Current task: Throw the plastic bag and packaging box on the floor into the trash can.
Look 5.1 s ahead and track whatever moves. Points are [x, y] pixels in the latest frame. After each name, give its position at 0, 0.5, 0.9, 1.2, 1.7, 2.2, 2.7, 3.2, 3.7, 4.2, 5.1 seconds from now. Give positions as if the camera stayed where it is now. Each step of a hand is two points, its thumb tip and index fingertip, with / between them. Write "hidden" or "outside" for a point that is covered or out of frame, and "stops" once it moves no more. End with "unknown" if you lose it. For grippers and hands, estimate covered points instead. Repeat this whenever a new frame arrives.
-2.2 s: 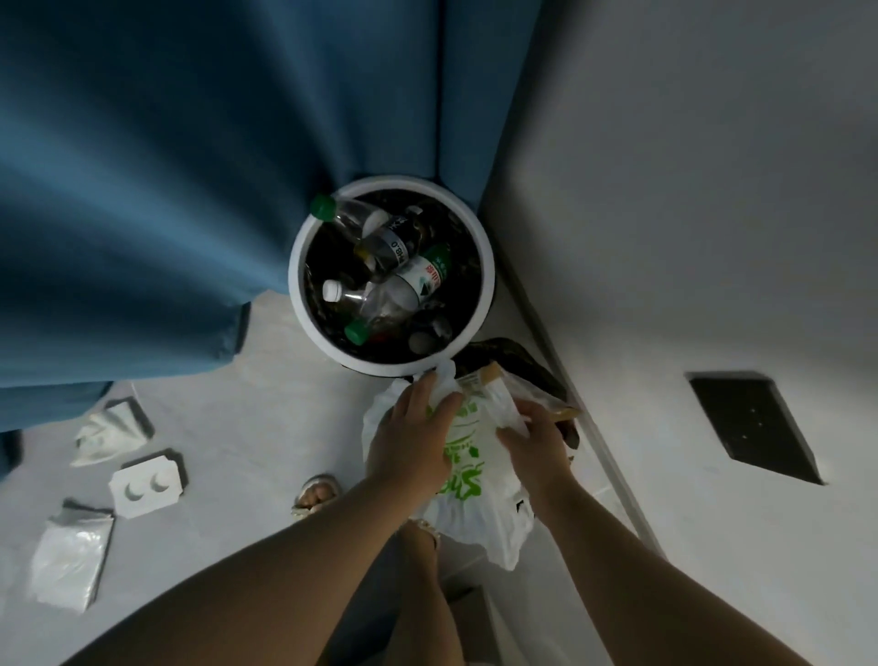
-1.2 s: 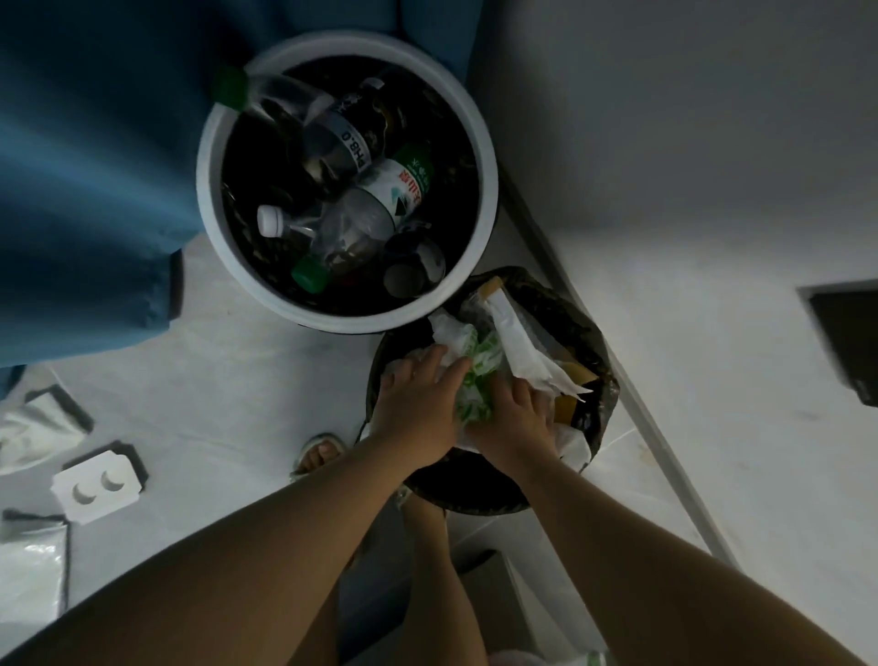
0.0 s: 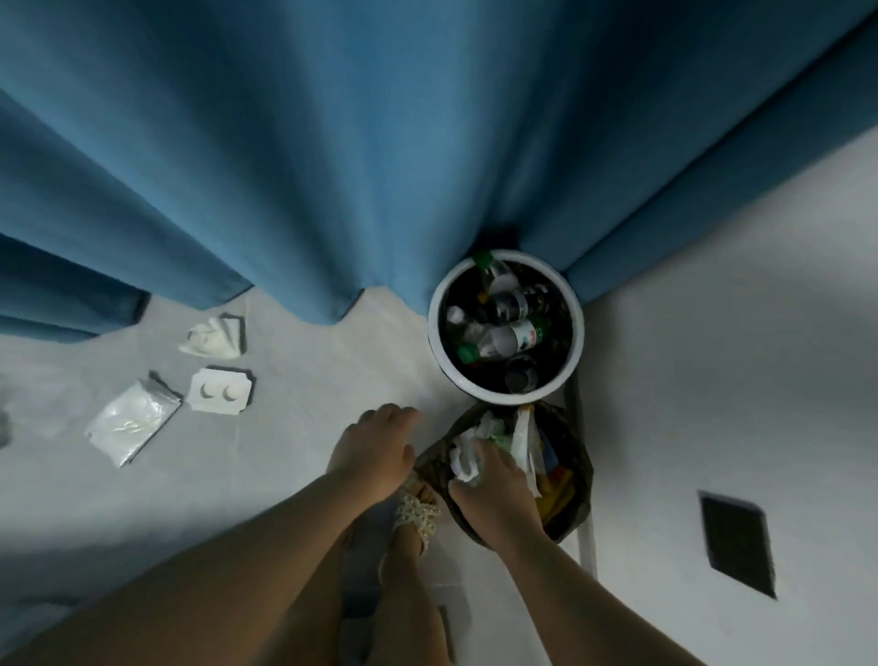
white cardboard insert with two holes: [219, 391] [219, 391] [219, 391] [219, 391] [219, 391] [219, 391] [223, 382] [169, 399] outside outside [350, 453]
small crumpled white wrapper with green mark: [214, 338] [214, 338] [214, 338] [214, 338] [214, 338] [214, 338] [212, 338] [176, 353] [28, 336] outside [413, 509]
left hand: [413, 436]/[420, 401] [74, 471]/[80, 418] outside outside outside [131, 406]/[120, 397] [190, 392]/[191, 382] [132, 414]/[137, 413] outside outside [322, 424]/[324, 412]
right hand: [452, 477]/[464, 433] [136, 472]/[156, 411] outside outside [45, 365]/[54, 357] [166, 353]/[162, 346] [223, 365]/[215, 362] [176, 358]/[178, 353] [24, 330]/[30, 331] outside [403, 530]/[425, 508]

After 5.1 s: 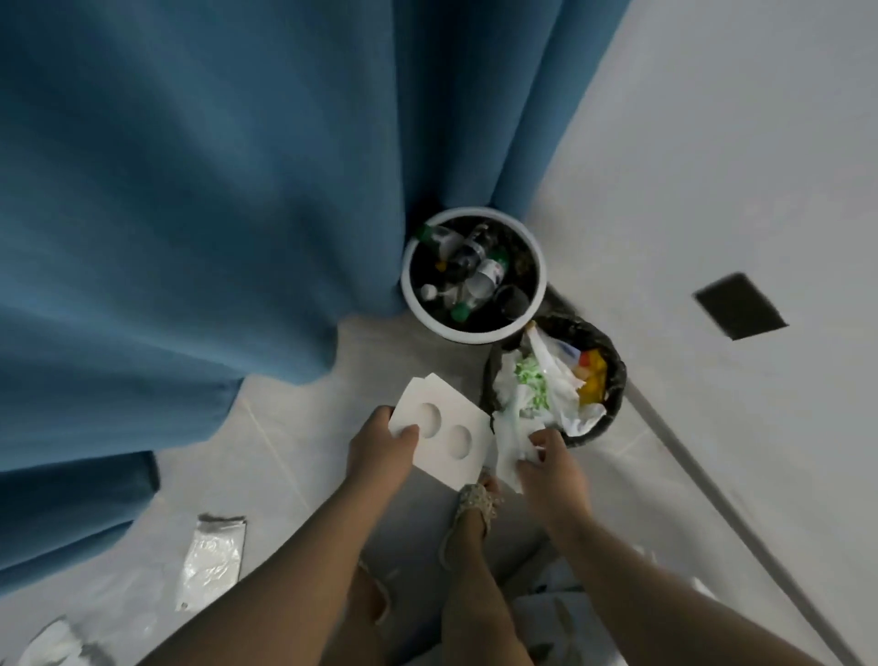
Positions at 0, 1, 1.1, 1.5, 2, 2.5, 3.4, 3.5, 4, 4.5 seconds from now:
small crumpled white wrapper with green mark: [516, 439] [551, 381] [551, 386] [541, 390] stops
left hand: [411, 419]/[404, 413] [531, 361]/[537, 348] [528, 368]/[534, 356] [521, 372]/[523, 361] [516, 386]/[514, 381] [407, 460]/[403, 432] outside outside outside [166, 645]/[160, 638]
right hand: [520, 457]/[523, 434] [554, 394]/[564, 371] [546, 399]/[553, 380] [540, 401]/[543, 390] [560, 395]/[558, 379] [473, 467]/[464, 430] outside outside outside/[30, 661] [164, 588]/[155, 581]

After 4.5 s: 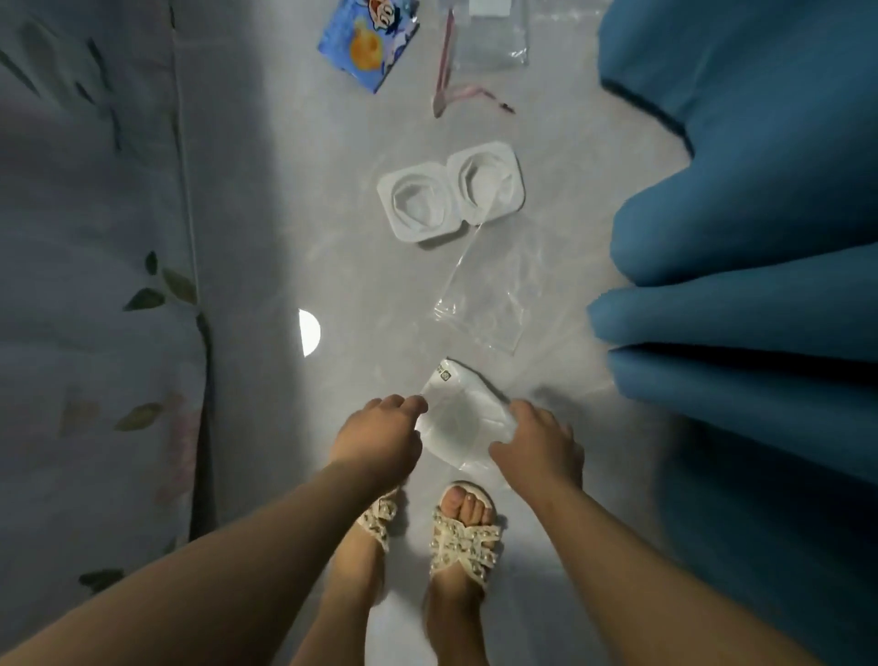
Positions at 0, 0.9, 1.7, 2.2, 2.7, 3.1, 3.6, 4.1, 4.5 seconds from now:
glossy white mailer bag: [464, 419] [507, 361] [528, 343] [541, 381] outside hidden hidden hidden hidden
clear plastic bag: [487, 286] [495, 269] [499, 259] [435, 294] [374, 285] hidden hidden hidden hidden
left hand: [415, 417]/[427, 385] [441, 331]/[448, 305] [478, 318]/[489, 269] [434, 328]/[440, 305] [207, 411]/[316, 298] unknown
right hand: [497, 437]/[509, 401] [515, 369]/[525, 366] [539, 338]/[550, 334] [558, 381]/[571, 372] outside unknown

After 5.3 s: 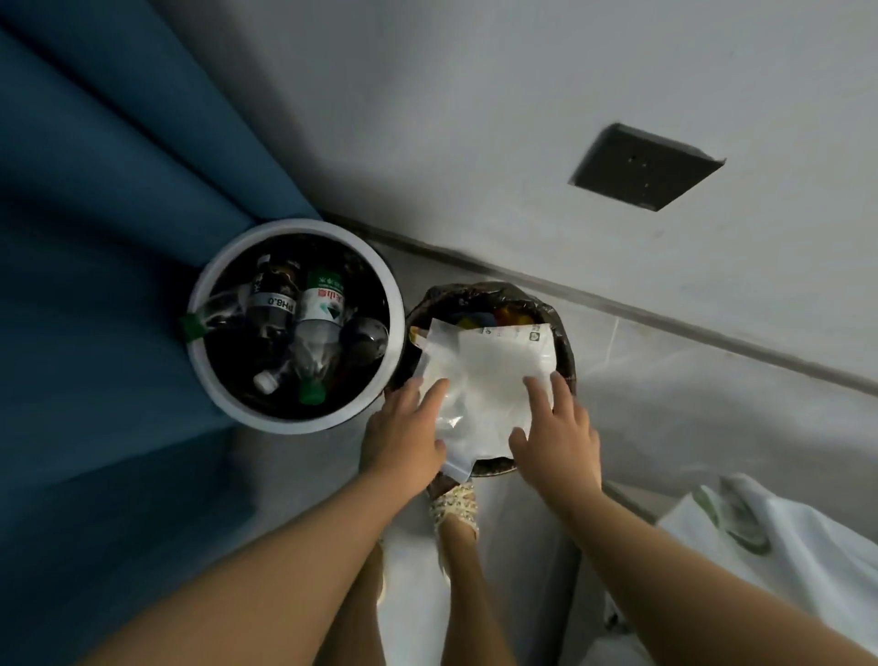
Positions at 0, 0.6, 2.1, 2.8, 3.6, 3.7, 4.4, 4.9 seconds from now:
glossy white mailer bag: [505, 387] [482, 373] outside hidden hidden hidden hidden hidden
left hand: [440, 431]/[445, 369] [446, 403]/[460, 367] outside unknown
right hand: [517, 422]/[530, 368] [484, 413]/[485, 371] outside unknown

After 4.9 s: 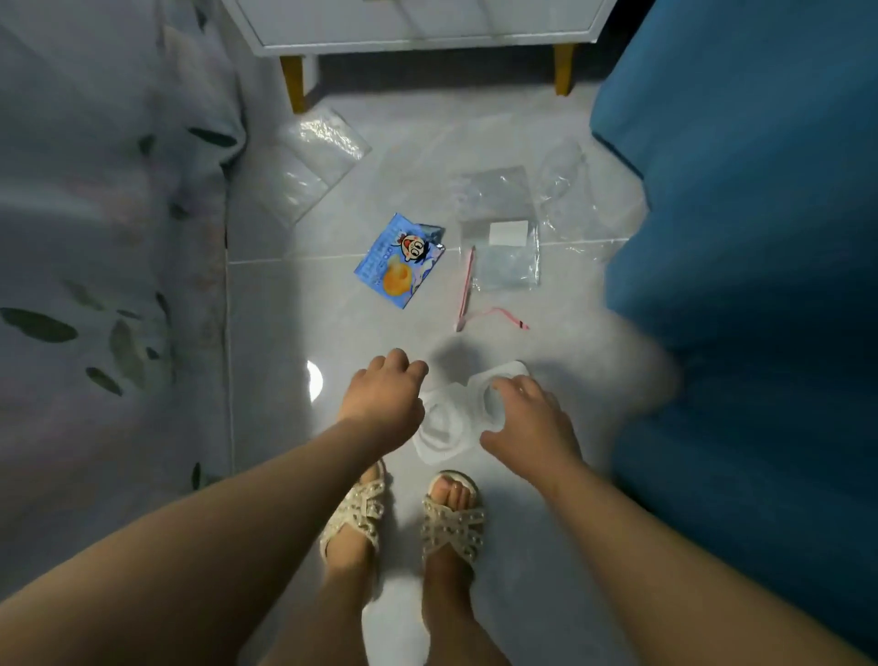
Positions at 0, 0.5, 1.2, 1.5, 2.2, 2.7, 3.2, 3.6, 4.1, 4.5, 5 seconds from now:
white two-cup plastic tray: [469, 411] [467, 395] [484, 320] [482, 328] [469, 310] [457, 304] [545, 302] hidden hidden hidden hidden
blue cartoon snack packet: [401, 260] [401, 260] [401, 260] [420, 260] [445, 283] [455, 284] [557, 250] hidden hidden hidden hidden
left hand: [415, 391]/[421, 359] [417, 342]/[418, 320] [408, 264]/[395, 224] [420, 284]/[417, 245] [427, 279]/[423, 279] [445, 291]/[432, 262] [545, 235]/[534, 188] unknown
right hand: [482, 426]/[490, 379] [451, 377]/[457, 356] [503, 301]/[510, 309] [503, 310]/[509, 316] [483, 290]/[485, 292] [482, 269]/[479, 281] [596, 264]/[604, 272] unknown

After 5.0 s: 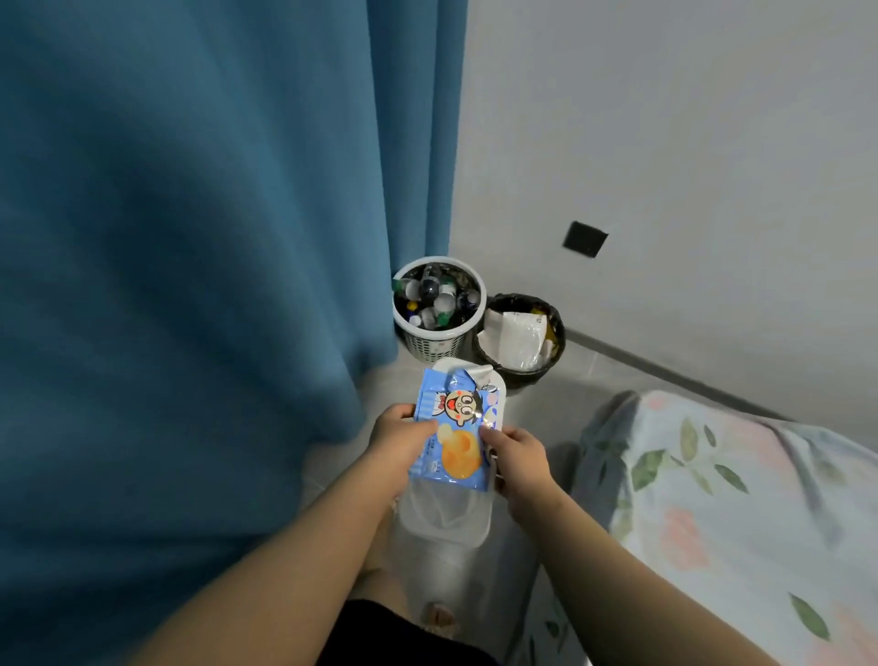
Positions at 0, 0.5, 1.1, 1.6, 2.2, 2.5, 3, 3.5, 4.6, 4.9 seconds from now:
white two-cup plastic tray: [453, 460] [469, 320] [542, 303] [530, 294] [519, 314] [511, 325] [504, 344] stops
blue cartoon snack packet: [457, 427] [480, 316] [532, 311] [519, 313] [545, 330] [523, 334] stops
left hand: [436, 425]/[435, 416] [465, 287]/[465, 280] [508, 278]/[507, 278] [493, 316]/[494, 313] [503, 314]/[509, 302] [507, 322]/[523, 312] [492, 348]/[508, 334] [491, 301]/[497, 292] [458, 162]/[441, 144] [394, 223]/[367, 204]
right hand: [479, 428]/[482, 436] [497, 299]/[498, 304] [554, 288]/[557, 290] [532, 304]/[531, 301] [528, 329]/[532, 323] [531, 344]/[522, 316] [524, 355]/[518, 342] [518, 310]/[515, 299] [487, 163]/[474, 140] [428, 220]/[403, 198]

